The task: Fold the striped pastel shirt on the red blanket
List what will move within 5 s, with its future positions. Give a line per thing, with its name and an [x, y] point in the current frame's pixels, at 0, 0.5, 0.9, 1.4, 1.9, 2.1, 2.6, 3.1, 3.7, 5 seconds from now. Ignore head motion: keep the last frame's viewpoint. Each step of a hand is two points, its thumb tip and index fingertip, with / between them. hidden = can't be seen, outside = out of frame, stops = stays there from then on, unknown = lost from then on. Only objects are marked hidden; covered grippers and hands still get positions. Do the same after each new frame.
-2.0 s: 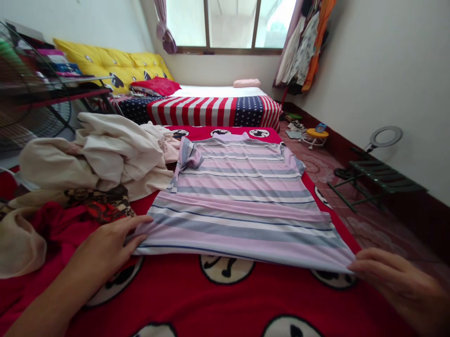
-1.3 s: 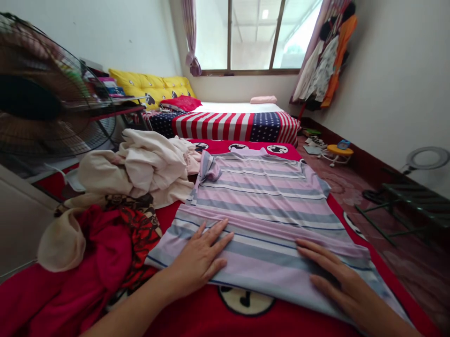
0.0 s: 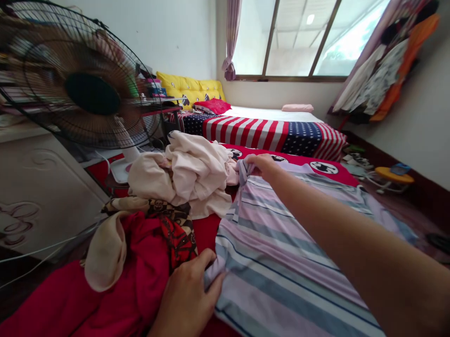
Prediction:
striped pastel shirt: [288, 232] [315, 242] [319, 244] [327, 243] [324, 251] [321, 252] [319, 256] [317, 256] [317, 256] [310, 229]
left hand: [218, 272]/[217, 273] [258, 309]/[273, 284] [265, 335]/[284, 307] [246, 327]/[260, 326] [256, 326]/outside [258, 323]/[261, 335] [245, 322]/[247, 336] [237, 306]/[233, 314] outside [302, 242]/[289, 218]
right hand: [245, 162]/[247, 160] [284, 156]/[289, 153] [299, 193]/[306, 186] [309, 291]/[283, 283] [293, 210]/[298, 223] [278, 214]/[287, 221] [291, 216]/[290, 217] [293, 215]/[293, 218] [301, 215]/[298, 217] [268, 162]/[266, 167]

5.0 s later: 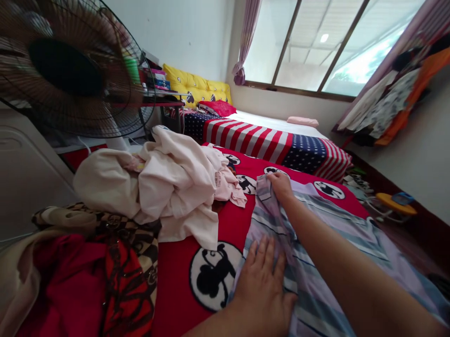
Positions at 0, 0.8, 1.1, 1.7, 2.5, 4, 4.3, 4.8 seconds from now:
striped pastel shirt: [306, 260] [322, 271] [317, 265] [299, 256] [313, 262] [349, 316] [336, 304] [344, 312]
left hand: [301, 297]/[286, 255] [301, 297]/[286, 256] [302, 298]/[286, 255] [301, 296]/[285, 254] [301, 296]/[285, 254] [259, 217]/[251, 217] [248, 218]/[245, 217] [266, 232]/[262, 215]
right hand: [267, 177]/[264, 181] [302, 207]/[305, 210] [285, 186]/[281, 183] [268, 176]/[266, 173] [289, 187]/[291, 186] outside outside outside

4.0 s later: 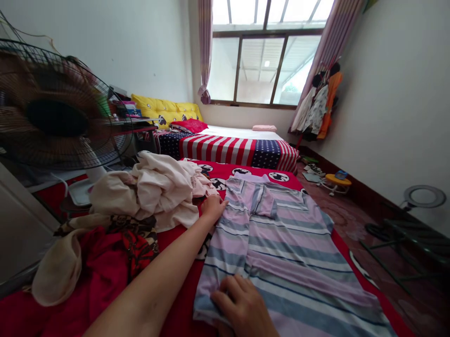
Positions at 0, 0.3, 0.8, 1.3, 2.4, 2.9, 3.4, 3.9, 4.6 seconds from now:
striped pastel shirt: [278, 239] [273, 236] [277, 239] [278, 247] [282, 249] [280, 246] [278, 244] [269, 245] [268, 246]
left hand: [227, 202]/[223, 204] [220, 204]/[219, 205] [232, 210]/[230, 201] [211, 292]/[217, 291] [262, 254]/[266, 235] [265, 258]/[267, 238] [267, 257]/[267, 238] [264, 257]/[266, 239] [267, 231]/[270, 223]
right hand: [212, 319]/[213, 299] [210, 310]/[215, 303] [204, 319]/[213, 303] [246, 286]/[242, 280] [304, 244]/[300, 243] unknown

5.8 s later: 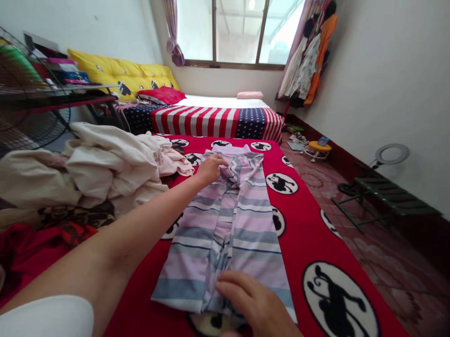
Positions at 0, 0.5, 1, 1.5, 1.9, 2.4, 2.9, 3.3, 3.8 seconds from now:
striped pastel shirt: [229, 215] [227, 216] [226, 217] [226, 212] [230, 197] [230, 196] [228, 194] [233, 197] [228, 192]
left hand: [218, 169]/[229, 166] [186, 305]/[195, 283] [167, 279]/[188, 266] [217, 182]/[214, 175] [232, 177]/[236, 173] [241, 187]/[248, 178] [220, 164]/[220, 175] [222, 174]/[225, 170] [211, 174]/[219, 169]
right hand: outside/[211, 290] [292, 330]/[281, 312] [303, 324]/[278, 315] [254, 225]/[248, 218] [242, 163]/[239, 162] [230, 167]/[229, 166] [236, 151]/[235, 149] [256, 161]/[256, 158] [242, 164]/[242, 165]

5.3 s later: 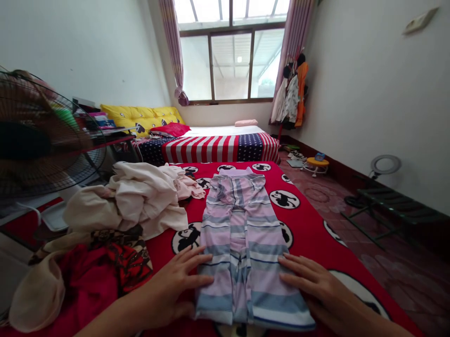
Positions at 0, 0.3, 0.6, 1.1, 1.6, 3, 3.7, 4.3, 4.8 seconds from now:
striped pastel shirt: [239, 229] [239, 229] [239, 236] [239, 233] [242, 224] [244, 218] [244, 221] [244, 233] [239, 246]
left hand: [193, 309]/[216, 283] [203, 303]/[223, 296] [209, 290]/[219, 292] [234, 237]/[234, 231] [229, 195]/[226, 187] [229, 194]/[226, 195] [226, 193]/[222, 188] [216, 192]/[218, 187] [188, 267]/[214, 260]
right hand: [302, 295]/[281, 280] [299, 299]/[278, 286] [292, 291]/[282, 292] [300, 260]/[290, 258] [272, 181]/[271, 180] [212, 180]/[212, 180] [218, 180]/[218, 179] [289, 251]/[282, 243] [322, 327]/[290, 313]

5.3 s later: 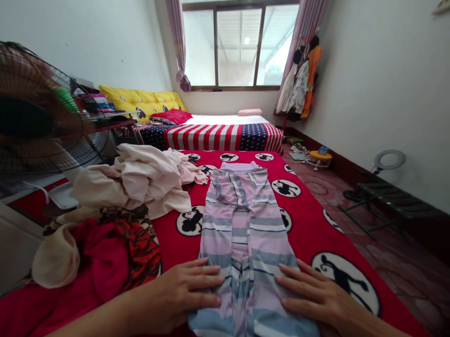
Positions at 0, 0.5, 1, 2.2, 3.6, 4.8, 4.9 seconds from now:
striped pastel shirt: [241, 227] [243, 213] [245, 203] [242, 198] stops

